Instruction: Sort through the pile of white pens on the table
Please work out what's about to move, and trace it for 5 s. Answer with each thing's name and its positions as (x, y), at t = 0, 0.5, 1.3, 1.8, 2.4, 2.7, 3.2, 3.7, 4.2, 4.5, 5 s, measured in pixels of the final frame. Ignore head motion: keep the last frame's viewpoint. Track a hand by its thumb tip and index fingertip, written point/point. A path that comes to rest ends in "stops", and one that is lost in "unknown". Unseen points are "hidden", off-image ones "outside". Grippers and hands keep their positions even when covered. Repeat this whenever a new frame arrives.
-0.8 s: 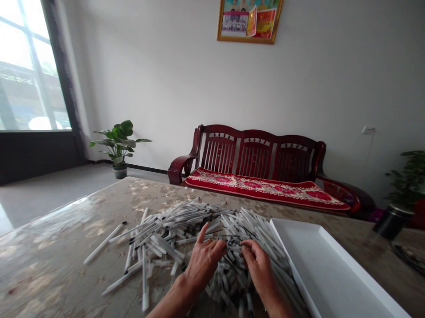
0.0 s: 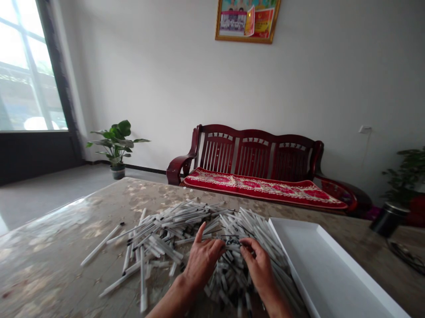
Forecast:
white pen barrel: hidden hidden hidden hidden hidden hidden hidden hidden hidden (206, 225) (212, 236)
left hand: (223, 244)/(222, 250) (222, 244)/(222, 250) (221, 244)/(221, 248) (212, 235)/(213, 239) (221, 244)/(225, 243) (191, 236)/(194, 236) (196, 233)/(198, 235) (224, 248)/(222, 249) (218, 245)/(222, 246) (212, 231)/(211, 233) (221, 238)/(216, 239)
right hand: (241, 245)/(238, 243) (241, 243)/(239, 243) (242, 245)/(237, 244) (277, 236)/(274, 237) (243, 247)/(240, 246) (281, 239)/(281, 239) (268, 241)/(264, 236) (247, 244)/(242, 258) (250, 243)/(247, 246) (247, 245)/(242, 242) (233, 251)/(230, 257)

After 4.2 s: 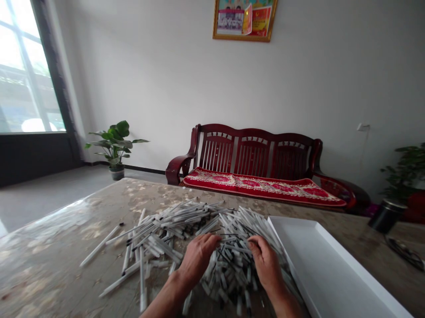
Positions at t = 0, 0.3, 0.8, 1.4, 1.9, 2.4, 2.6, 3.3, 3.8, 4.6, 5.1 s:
white pen barrel: hidden (205, 224) (211, 235) (216, 240) (216, 240) (213, 239) (206, 236) (192, 228) (221, 244) hidden hidden
left hand: (217, 244)/(221, 245) (210, 230)/(210, 232) (220, 237)/(215, 238) (220, 237)/(214, 240) (220, 237)/(213, 239) (217, 235)/(212, 238) (214, 233)/(209, 237) (198, 223)/(195, 228) (229, 246)/(223, 244) (200, 237)/(202, 238) (199, 242)/(199, 240)
right hand: (249, 242)/(246, 245) (246, 244)/(241, 241) (232, 249)/(229, 256) (237, 245)/(232, 244) (237, 245)/(232, 248) (237, 246)/(234, 245) (236, 248)/(235, 243) (252, 243)/(251, 245) (236, 249)/(233, 246) (263, 241)/(258, 236) (257, 242)/(253, 239)

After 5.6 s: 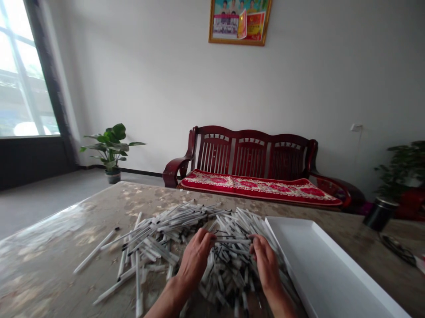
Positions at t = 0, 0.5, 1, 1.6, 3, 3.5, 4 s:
thin pen refill: (234, 240) (233, 243) (230, 240) (232, 241) (230, 241) (228, 238) (253, 231)
left hand: (211, 240)/(214, 240) (214, 242)/(215, 244) (210, 240)/(212, 242) (212, 240)/(213, 242) (210, 240)/(212, 241) (209, 238)/(210, 240) (202, 232)/(203, 234)
right hand: (255, 238)/(248, 241) (252, 239)/(251, 254) (247, 242)/(246, 242) (248, 240)/(245, 248) (246, 242)/(244, 249) (248, 241)/(244, 238) (271, 235)/(269, 237)

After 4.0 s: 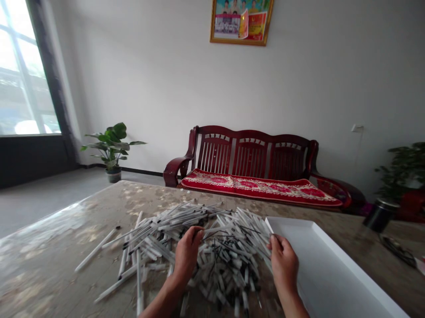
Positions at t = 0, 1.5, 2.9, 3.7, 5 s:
left hand: (202, 232)/(204, 234) (220, 244)/(220, 242) (163, 256)/(176, 252) (214, 245)/(215, 242) (209, 228)/(206, 229)
right hand: (272, 235)/(270, 238) (237, 249)/(233, 261) (267, 243)/(264, 234) (236, 250)/(233, 240) (242, 245)/(236, 253)

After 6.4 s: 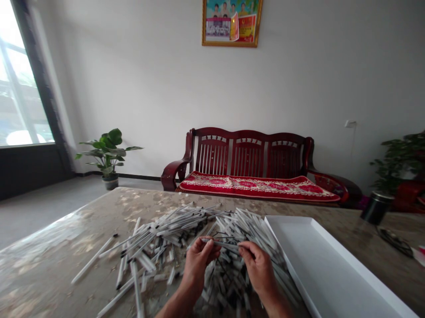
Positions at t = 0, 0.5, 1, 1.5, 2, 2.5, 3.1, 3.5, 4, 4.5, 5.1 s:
thin black pen refill: (226, 244) (225, 244) (225, 243) (225, 243) (225, 243) (225, 242) (226, 242) (248, 230) (244, 231) hidden hidden
left hand: (216, 240)/(211, 241) (215, 240)/(211, 240) (215, 240)/(211, 241) (215, 241)/(211, 241) (215, 240)/(210, 240) (213, 238)/(208, 241) (214, 239)/(209, 241) (198, 230)/(194, 234) (214, 240)/(209, 239) (213, 239)/(208, 233) (204, 234)/(199, 230)
right hand: (240, 246)/(237, 248) (240, 246)/(237, 249) (240, 245)/(237, 246) (240, 246)/(237, 245) (241, 245)/(237, 245) (241, 245)/(238, 245) (244, 244)/(240, 244) (263, 236)/(261, 237) (259, 238)/(256, 236) (256, 240)/(253, 238) (268, 238)/(268, 232)

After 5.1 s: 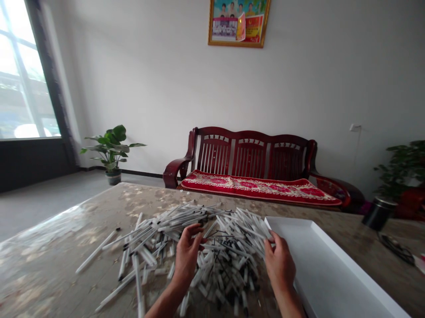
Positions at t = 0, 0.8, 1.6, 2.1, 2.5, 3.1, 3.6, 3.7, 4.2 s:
left hand: (204, 232)/(199, 227) (148, 271)/(149, 235) (181, 234)/(167, 226) (188, 227)/(188, 222) (192, 227)/(192, 223) (194, 224)/(194, 226) (195, 225)/(201, 220) (196, 224)/(202, 220) (195, 227)/(202, 225)
right hand: (267, 238)/(267, 232) (260, 243)/(258, 237) (256, 241)/(252, 237) (254, 241)/(250, 237) (254, 241)/(249, 238) (252, 242)/(246, 240) stops

